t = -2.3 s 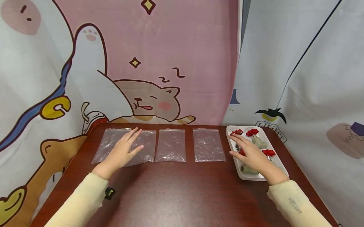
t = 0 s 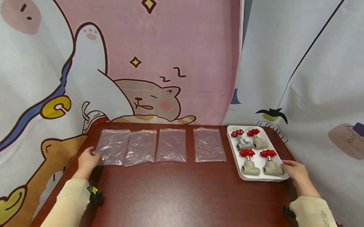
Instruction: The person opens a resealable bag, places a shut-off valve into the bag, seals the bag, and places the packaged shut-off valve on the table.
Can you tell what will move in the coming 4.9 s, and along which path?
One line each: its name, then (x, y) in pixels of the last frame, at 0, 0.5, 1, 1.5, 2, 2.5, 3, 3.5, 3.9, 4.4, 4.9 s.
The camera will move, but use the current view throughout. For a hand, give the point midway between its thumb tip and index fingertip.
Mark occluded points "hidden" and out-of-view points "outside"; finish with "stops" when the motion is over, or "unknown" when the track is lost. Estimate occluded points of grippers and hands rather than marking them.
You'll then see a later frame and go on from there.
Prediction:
clear resealable plastic bag: (113, 148) (112, 149) (109, 145) (109, 143) (110, 141) (113, 135) (123, 136) (136, 143) (143, 147) (152, 149) (159, 151)
left hand: (98, 151) (101, 152) (102, 143) (101, 141) (105, 135) (108, 129) (117, 128) (129, 134) (138, 137) (147, 139) (155, 142)
right hand: (288, 163) (288, 164) (289, 163) (288, 164) (289, 163) (289, 163) (289, 163) (288, 163) (288, 163) (284, 155) (245, 144)

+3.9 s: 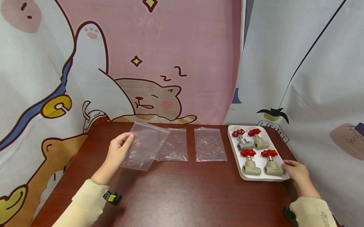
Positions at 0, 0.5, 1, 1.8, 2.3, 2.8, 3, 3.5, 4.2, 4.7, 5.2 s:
clear resealable plastic bag: (144, 147) (153, 149) (160, 151) (167, 154) (167, 156) (167, 158) (167, 160) (166, 159) (162, 164) (161, 166) (162, 168)
left hand: (139, 136) (148, 139) (156, 141) (166, 145) (167, 147) (168, 147) (168, 147) (166, 144) (180, 155) (179, 157) (178, 160)
right hand: (289, 163) (285, 155) (246, 144) (202, 142) (195, 147) (193, 152) (193, 154) (191, 155) (187, 159) stops

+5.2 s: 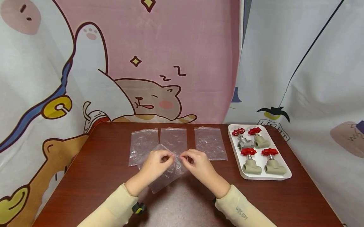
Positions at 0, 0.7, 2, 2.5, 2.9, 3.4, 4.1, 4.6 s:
clear resealable plastic bag: (162, 168) (163, 168) (168, 164) (166, 170) (165, 170) (166, 169) (168, 166) (169, 165)
left hand: (178, 160) (174, 165) (169, 140) (171, 147) (172, 147) (175, 148) (179, 153) (177, 152)
right hand: (185, 158) (188, 157) (191, 155) (189, 158) (189, 157) (183, 158) (179, 167) (179, 167)

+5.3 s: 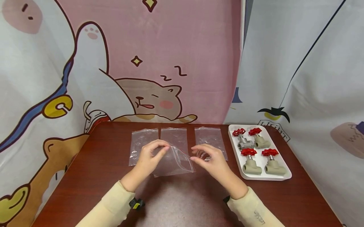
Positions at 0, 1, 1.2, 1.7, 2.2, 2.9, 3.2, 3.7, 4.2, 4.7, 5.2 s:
beige shut-off valve with red handwheel: (251, 163) (251, 163) (251, 163) (251, 163) (250, 162) (248, 163) (248, 160) (251, 155) (244, 152) (235, 151) (223, 151)
right hand: (196, 155) (251, 145) (258, 149) (260, 154) (255, 156) (251, 159) (252, 157) (255, 149) (249, 149) (239, 150) (229, 150)

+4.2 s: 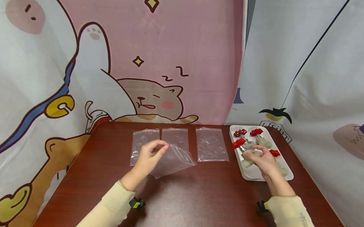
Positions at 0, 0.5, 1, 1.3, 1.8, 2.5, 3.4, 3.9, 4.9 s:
clear resealable plastic bag: (170, 161) (170, 161) (170, 161) (170, 160) (169, 160) (166, 160) (166, 162) (165, 166) (165, 167)
beige shut-off valve with red handwheel: (246, 153) (236, 152) (225, 152) (219, 152) (209, 149) (196, 149) (191, 154) (187, 158) (179, 161)
left hand: (172, 148) (172, 148) (172, 148) (172, 146) (177, 147) (178, 147) (174, 144) (175, 146) (182, 149)
right hand: (251, 150) (240, 150) (230, 151) (226, 151) (215, 151) (202, 151) (195, 158) (193, 160) (183, 161)

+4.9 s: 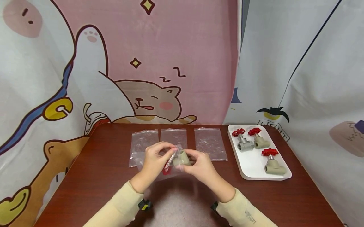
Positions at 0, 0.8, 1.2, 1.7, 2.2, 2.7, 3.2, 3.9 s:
clear resealable plastic bag: (163, 167) (163, 169) (165, 169) (166, 167) (168, 165) (169, 164) (170, 165) (172, 165)
beige shut-off valve with red handwheel: (177, 161) (176, 168) (175, 169) (176, 166) (173, 167) (173, 168) stops
left hand: (180, 149) (176, 150) (175, 149) (173, 148) (172, 147) (170, 146) (171, 148) (178, 152)
right hand: (181, 161) (181, 164) (182, 165) (187, 168) (189, 166) (192, 162) (192, 164) (184, 156)

